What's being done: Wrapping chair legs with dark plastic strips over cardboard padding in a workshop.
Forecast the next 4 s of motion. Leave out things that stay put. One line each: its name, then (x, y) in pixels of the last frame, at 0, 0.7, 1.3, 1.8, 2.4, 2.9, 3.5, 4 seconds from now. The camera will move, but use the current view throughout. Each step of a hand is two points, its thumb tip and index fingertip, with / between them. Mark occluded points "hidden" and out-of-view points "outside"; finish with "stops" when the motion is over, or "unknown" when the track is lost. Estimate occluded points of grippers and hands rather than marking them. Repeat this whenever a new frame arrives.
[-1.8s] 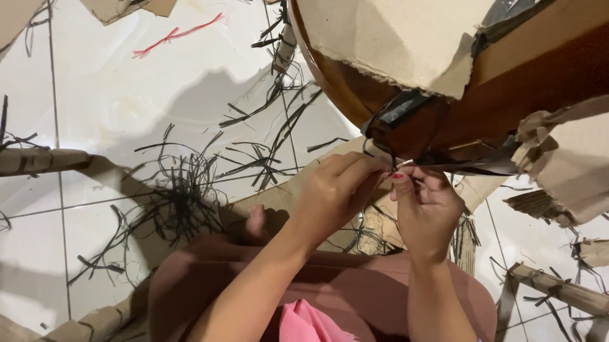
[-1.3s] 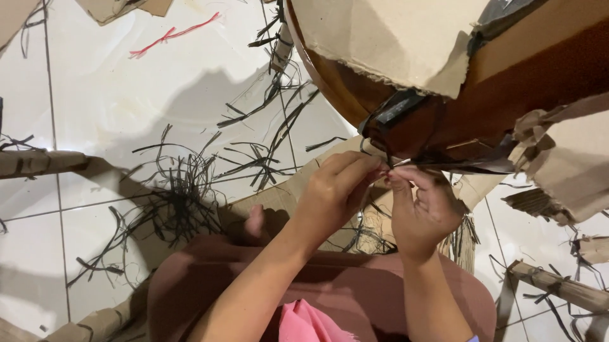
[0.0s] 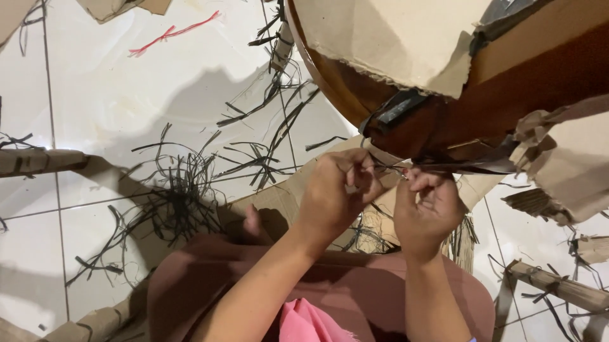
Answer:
dark plastic strip: (388, 167) (373, 159) stops
dark plastic strip: hidden (384, 213) (365, 208) (379, 187) (371, 168) (369, 184) (371, 180) (364, 199)
left hand: (381, 177)/(366, 183) (315, 251)/(313, 243) (307, 234)/(302, 233) (368, 188)/(355, 147) (330, 145)/(347, 132) (339, 170)/(338, 172) (363, 214)/(350, 207) (370, 192)/(373, 193)
right hand: (406, 177)/(410, 186) (391, 240)/(392, 229) (366, 199)/(364, 197) (397, 160)/(399, 159) (388, 178)/(384, 181) (383, 187)/(390, 200) (383, 170)/(382, 186) (362, 210)/(360, 211)

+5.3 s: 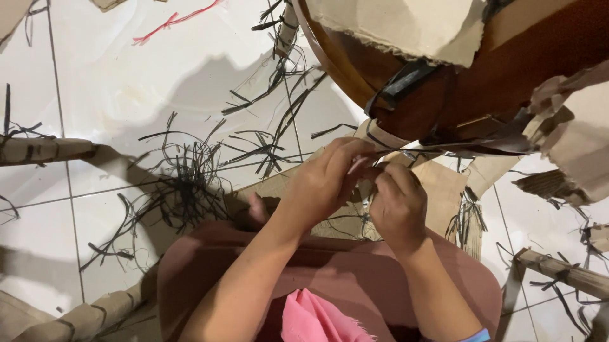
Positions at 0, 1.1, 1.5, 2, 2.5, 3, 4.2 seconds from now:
left hand: (368, 159)/(368, 147) (343, 181)/(348, 195) (345, 163)/(357, 170) (370, 165)/(375, 168) (373, 164)/(371, 156) (375, 171)/(374, 163) (373, 169)/(368, 159)
right hand: (384, 172)/(375, 182) (391, 165)/(388, 166) (396, 170)/(391, 168) (395, 171)/(394, 172) (392, 178)/(392, 173) (373, 179)/(372, 180) (373, 178)/(374, 166)

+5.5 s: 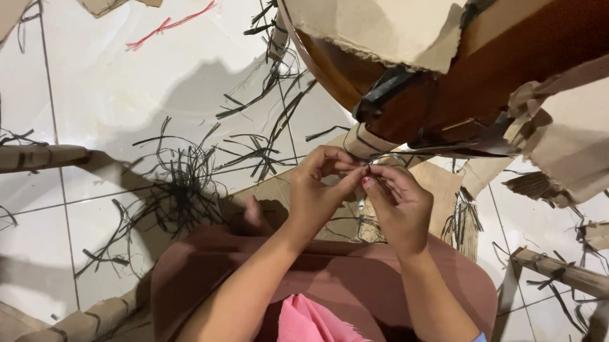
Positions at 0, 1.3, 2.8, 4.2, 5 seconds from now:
dark plastic strip: (366, 166) (356, 158) stops
dark plastic strip: hidden (344, 220) (378, 221) (356, 181) (346, 183)
left hand: (365, 169)/(352, 161) (292, 184)/(289, 168) (328, 242)/(326, 236) (323, 182)/(327, 190) (348, 189)/(351, 183)
right hand: (367, 181)/(370, 170) (365, 214)/(363, 211) (369, 206)/(370, 212) (368, 184)/(368, 184) (341, 196)/(344, 182)

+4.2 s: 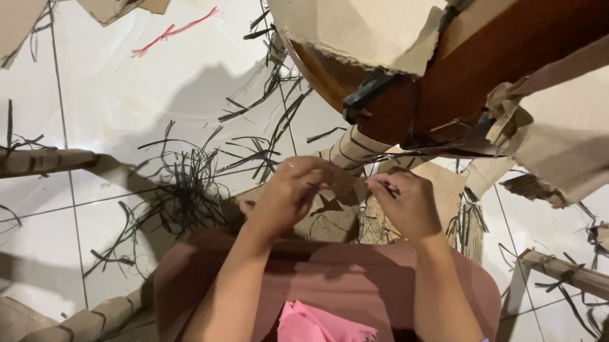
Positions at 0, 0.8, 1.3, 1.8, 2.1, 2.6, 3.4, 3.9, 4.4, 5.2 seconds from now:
dark plastic strip: (354, 181) (343, 183) (343, 172) (334, 166) (337, 173) (342, 168) (346, 168) (352, 172) (355, 173) (353, 179)
left hand: (320, 182)/(324, 189) (345, 188)/(348, 182) (339, 174)/(340, 170) (326, 169)/(330, 162) (343, 174)/(342, 181) (304, 169)/(318, 184) (313, 161)/(321, 184) (341, 170)/(340, 179) (354, 174)/(355, 172) (357, 181)/(358, 175)
right hand: (367, 184)/(367, 184) (338, 196)/(341, 182) (352, 182)/(341, 181) (348, 181)/(346, 182) (345, 186)/(344, 182) (370, 169)/(365, 171) (375, 166)/(370, 170) (376, 165)/(371, 170) (363, 181)/(359, 182) (356, 194)/(351, 192)

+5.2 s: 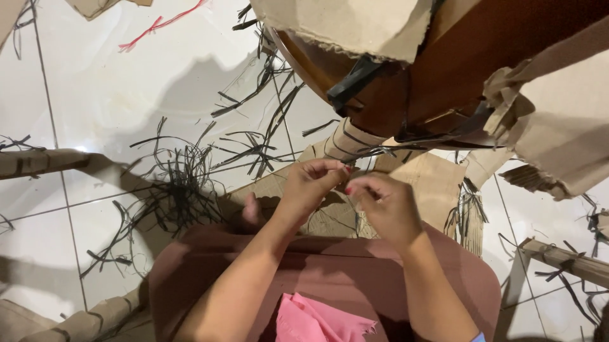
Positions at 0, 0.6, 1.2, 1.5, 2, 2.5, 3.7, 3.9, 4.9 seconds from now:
dark plastic strip: (349, 172) (347, 171) (344, 172) (350, 169) (341, 162) (342, 163) (345, 164) (348, 167) (337, 150)
left hand: (354, 174)/(354, 168) (349, 168)/(352, 167) (343, 167)/(347, 169) (349, 173)/(350, 166) (345, 176)/(352, 166) (354, 174)/(346, 167) (331, 168)/(337, 169) (331, 175)/(332, 173) (323, 217)/(320, 203)
right hand: (353, 187)/(348, 186) (348, 173)/(347, 177) (348, 175)/(342, 176) (354, 167)/(354, 165) (353, 168)/(348, 166) (347, 174)/(348, 167) (372, 164)/(372, 161) (367, 175)/(370, 171) (343, 154)/(358, 161)

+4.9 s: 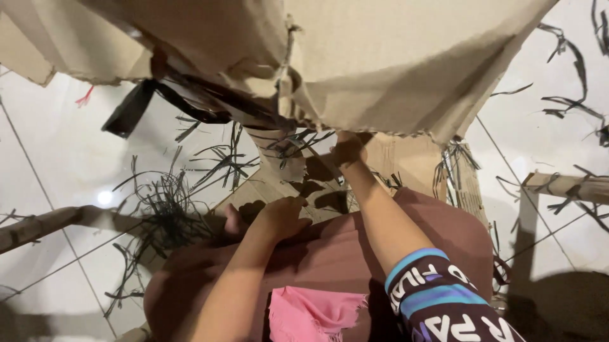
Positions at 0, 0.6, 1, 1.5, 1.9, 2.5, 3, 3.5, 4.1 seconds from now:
dark plastic strip: hidden hidden hidden (359, 148) (347, 188) (324, 171) (313, 181) (319, 143) (298, 151)
left hand: (308, 216)/(305, 202) (310, 212)/(305, 200) (314, 212)/(308, 201) (330, 219)/(325, 201) (346, 197)/(346, 180) (315, 192)/(316, 182) (297, 217)/(299, 203) (274, 164)/(276, 147) (274, 148)/(276, 142)
right hand: (329, 141)/(347, 142) (342, 142)/(367, 142) (325, 141)/(350, 135) (360, 149)/(352, 136) (368, 213)/(364, 215) (333, 169)/(338, 170) (321, 178)/(325, 169) (351, 130)/(362, 143) (319, 137)/(325, 141)

